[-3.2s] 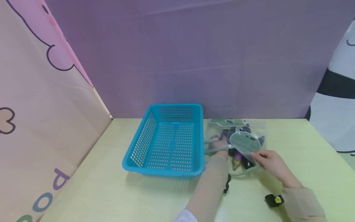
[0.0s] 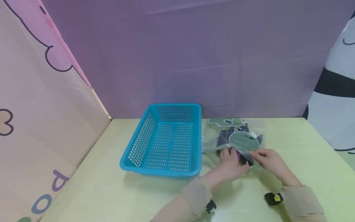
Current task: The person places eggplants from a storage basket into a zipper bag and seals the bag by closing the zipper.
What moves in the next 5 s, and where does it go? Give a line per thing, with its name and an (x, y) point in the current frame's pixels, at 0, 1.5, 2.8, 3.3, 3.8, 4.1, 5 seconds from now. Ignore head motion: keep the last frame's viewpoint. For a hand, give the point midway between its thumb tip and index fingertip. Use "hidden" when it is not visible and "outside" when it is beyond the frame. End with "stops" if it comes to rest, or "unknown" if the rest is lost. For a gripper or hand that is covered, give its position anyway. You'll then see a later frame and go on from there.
left hand: (241, 155) (237, 160) (216, 156) (220, 154) (220, 154) (221, 155) (217, 152)
right hand: (255, 157) (255, 156) (263, 149) (266, 148) (270, 149) (274, 152) (256, 146)

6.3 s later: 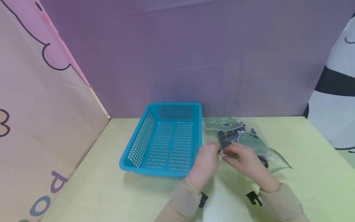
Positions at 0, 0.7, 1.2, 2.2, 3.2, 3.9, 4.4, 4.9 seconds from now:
left hand: (219, 153) (218, 153) (217, 157) (216, 159) stops
right hand: (224, 155) (223, 156) (223, 157) (225, 159) (230, 160) stops

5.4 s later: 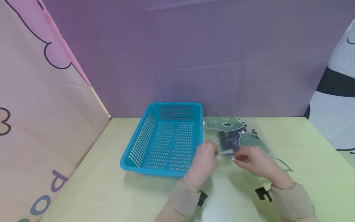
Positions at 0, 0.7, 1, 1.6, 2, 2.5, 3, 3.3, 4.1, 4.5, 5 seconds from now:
right hand: (234, 161) (236, 161) (236, 161) (237, 162) (238, 162) (239, 163) (240, 163) (241, 164) (244, 164) stops

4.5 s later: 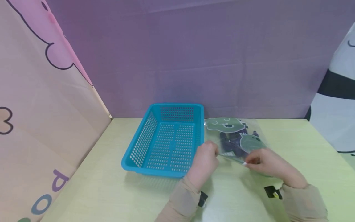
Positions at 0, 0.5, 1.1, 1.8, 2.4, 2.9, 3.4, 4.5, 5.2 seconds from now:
right hand: (245, 165) (246, 165) (247, 165) (249, 166) (251, 166) (253, 166) (254, 166) (258, 166) (260, 167)

